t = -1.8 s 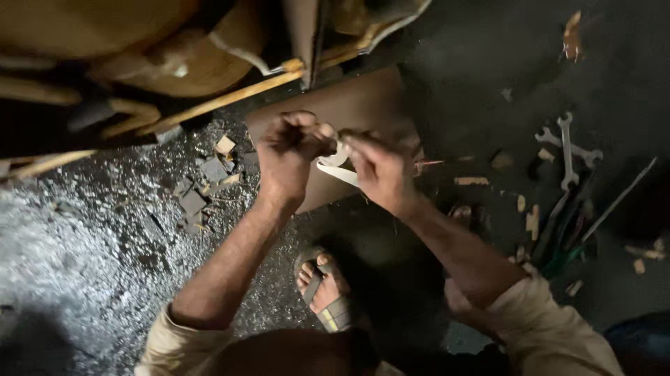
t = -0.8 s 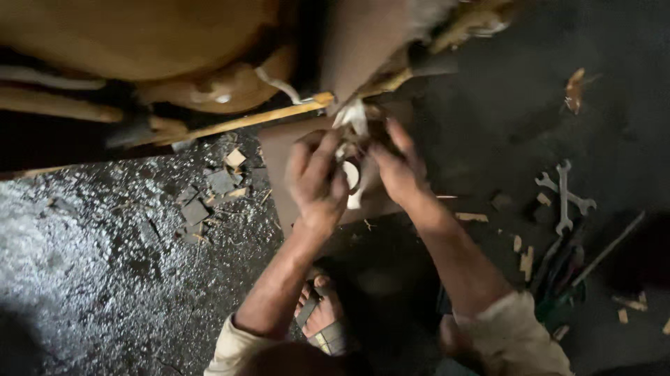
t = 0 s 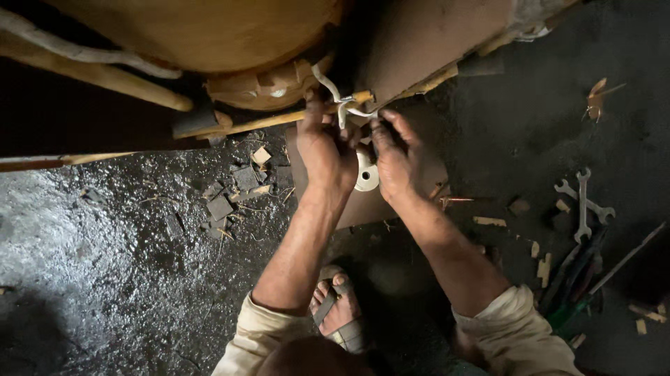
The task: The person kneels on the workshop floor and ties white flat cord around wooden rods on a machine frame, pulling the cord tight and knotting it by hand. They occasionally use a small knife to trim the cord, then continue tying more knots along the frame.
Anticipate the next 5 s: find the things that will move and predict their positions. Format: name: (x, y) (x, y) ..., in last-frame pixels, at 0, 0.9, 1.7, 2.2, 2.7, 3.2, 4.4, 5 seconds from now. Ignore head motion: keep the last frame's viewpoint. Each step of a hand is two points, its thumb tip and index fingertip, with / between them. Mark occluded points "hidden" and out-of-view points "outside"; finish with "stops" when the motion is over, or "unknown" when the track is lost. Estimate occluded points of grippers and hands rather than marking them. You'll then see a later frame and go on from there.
white flat cord: (350, 115) (361, 133) (386, 115) (376, 120) (388, 110) (395, 154) (365, 148) (372, 131)
left hand: (320, 96)/(327, 107) (369, 176)/(365, 176) (392, 160)/(383, 166) (381, 157)/(377, 154) (391, 166)/(386, 146) (401, 234)/(401, 232) (356, 142)/(364, 154) (370, 145)/(372, 138)
right hand: (375, 123)/(376, 110) (381, 127)/(371, 122) (391, 154)/(392, 142) (444, 102)/(424, 104) (416, 64)/(415, 68) (421, 102)/(436, 96) (378, 189)/(375, 179) (380, 146)/(377, 134)

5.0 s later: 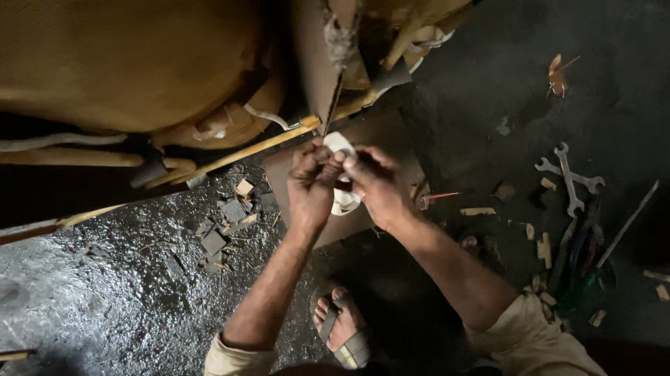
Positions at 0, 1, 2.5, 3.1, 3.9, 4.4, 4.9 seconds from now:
white flat cord: (339, 148) (352, 123) (334, 149) (333, 145) (348, 103) (345, 102) (362, 99)
left hand: (338, 162)/(340, 155) (349, 135)/(342, 123) (332, 159)/(339, 166) (340, 173)/(340, 166) (356, 143)/(352, 135) (361, 139)/(353, 121) (369, 136)/(360, 124)
right hand: (350, 161)/(347, 150) (351, 116)/(343, 114) (354, 160)/(351, 137) (335, 170)/(347, 126) (376, 171)/(390, 169) (364, 89)/(353, 85) (371, 61)/(357, 69)

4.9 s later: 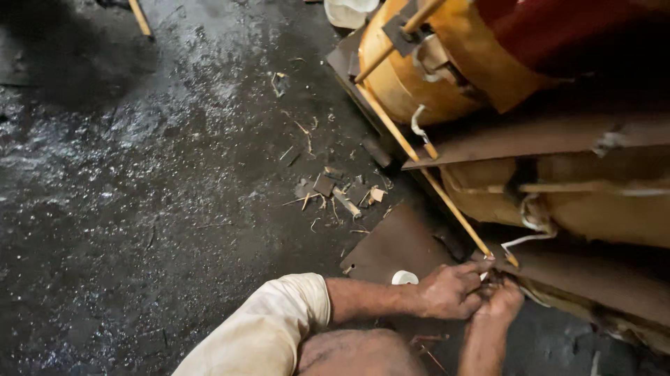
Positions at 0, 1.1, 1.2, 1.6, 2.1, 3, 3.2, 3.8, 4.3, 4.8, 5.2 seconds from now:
white flat cord: (486, 275) (477, 269) (475, 269) (478, 267) (459, 269) (455, 266) (450, 263) (447, 272) (457, 273) (456, 267) (465, 269)
left hand: (480, 299)/(480, 286) (463, 294)/(468, 282) (466, 294)/(461, 286) (451, 287)/(450, 284) (448, 279)/(447, 266) (453, 277)/(450, 276) (444, 271)/(445, 265) (437, 278)/(453, 255) (448, 273)/(455, 265) (433, 258)/(430, 262) (443, 252)/(439, 268)
right hand: (506, 268)/(493, 257) (496, 272)/(481, 265) (483, 269)/(475, 267) (477, 263)/(470, 279) (459, 278)/(463, 272) (457, 274)/(462, 269) (455, 273)/(466, 273) (443, 280)/(443, 286) (466, 289)/(463, 289) (443, 285)/(448, 299) (459, 289)/(462, 303)

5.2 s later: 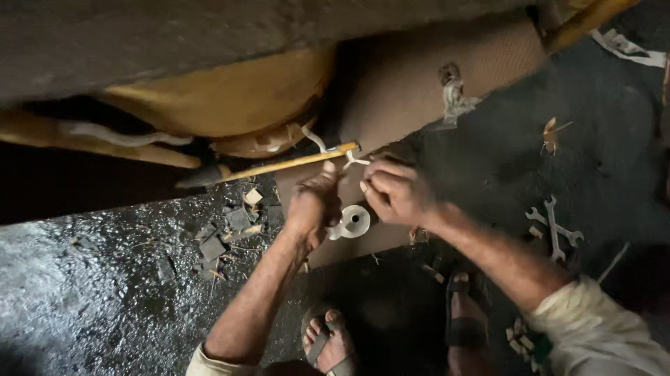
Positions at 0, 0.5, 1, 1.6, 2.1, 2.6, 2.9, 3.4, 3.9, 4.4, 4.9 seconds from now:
white flat cord: (353, 161) (353, 164) (356, 176) (354, 165) (362, 160) (375, 176) (366, 157) (363, 214) (324, 224) (330, 221) (336, 219)
small dark knife: hidden hidden hidden hidden hidden hidden hidden hidden hidden (583, 303) (534, 266)
left hand: (327, 169)/(341, 182) (348, 177)/(355, 170) (346, 173)/(354, 169) (346, 188)/(357, 176) (326, 171)/(329, 176) (357, 173)/(351, 176) (352, 198)/(351, 183) (340, 163)/(336, 173) (313, 176)/(313, 177) unknown
right hand: (363, 186)/(378, 190) (362, 190)/(371, 178) (371, 187)/(367, 175) (363, 187)/(358, 170) (409, 137)/(407, 138) (380, 197)/(379, 194) (382, 180)/(405, 179) (463, 264)/(463, 235) (569, 307)/(576, 313) (576, 299)/(586, 279) (567, 306)/(575, 305)

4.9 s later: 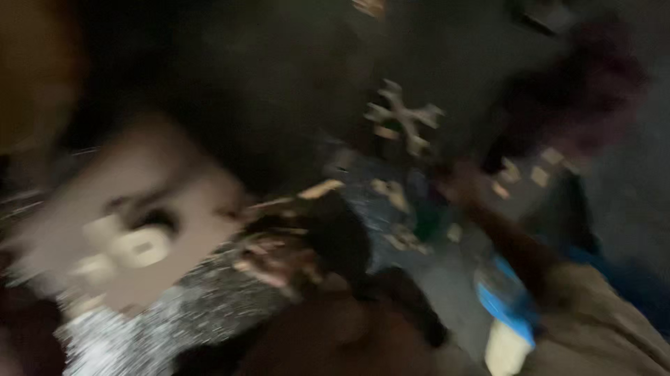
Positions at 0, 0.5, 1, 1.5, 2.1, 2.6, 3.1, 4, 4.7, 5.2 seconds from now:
white flat cord: (96, 266) (79, 243) outside outside outside outside (27, 345) (31, 251) outside outside
small dark knife: (375, 182) (285, 178) (151, 171) (127, 161) (96, 179) (131, 133) hidden hidden hidden hidden
left hand: outside/(21, 263) (12, 236)/(44, 227) (54, 236)/(17, 230) (35, 243)/(10, 233) (44, 234)/(11, 229) (55, 233)/(8, 232) (58, 337)/(31, 333) (52, 297)/outside outside outside
right hand: (442, 174)/(450, 168) (393, 154)/(378, 151) (151, 191)/(136, 155) (147, 188)/(165, 158) (118, 206)/(131, 168) (154, 149)/(151, 137) (118, 265)/(25, 221) (4, 195)/outside (62, 195)/(22, 164) (26, 212)/outside

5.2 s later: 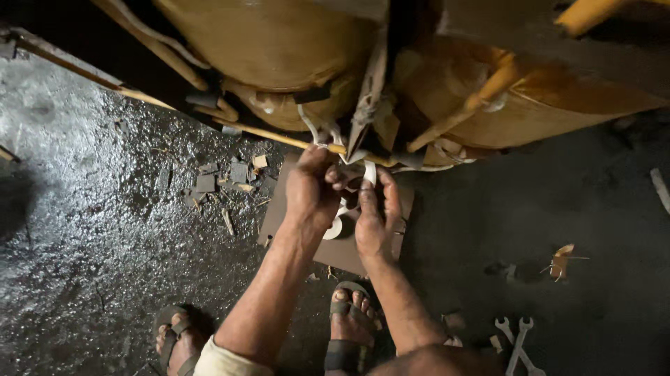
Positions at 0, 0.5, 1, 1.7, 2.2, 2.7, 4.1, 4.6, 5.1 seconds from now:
white flat cord: (366, 170) (360, 175) (366, 169) (353, 181) (345, 178) (350, 172) (349, 167) (354, 162) (351, 173)
left hand: (325, 152)/(329, 140) (340, 151)/(339, 136) (353, 178)/(353, 188) (336, 203)/(333, 203) (337, 206)/(335, 205) (344, 207)/(344, 203) (348, 170)/(352, 187) (351, 203)/(350, 195) (345, 181)/(338, 202)
right hand: (365, 184)/(366, 168) (358, 208)/(368, 184) (369, 210)/(375, 196) (346, 183)/(355, 170) (328, 216)/(342, 191) (357, 184)/(364, 181) (342, 201)/(343, 195) (350, 174)/(355, 176) (347, 211)/(350, 204)

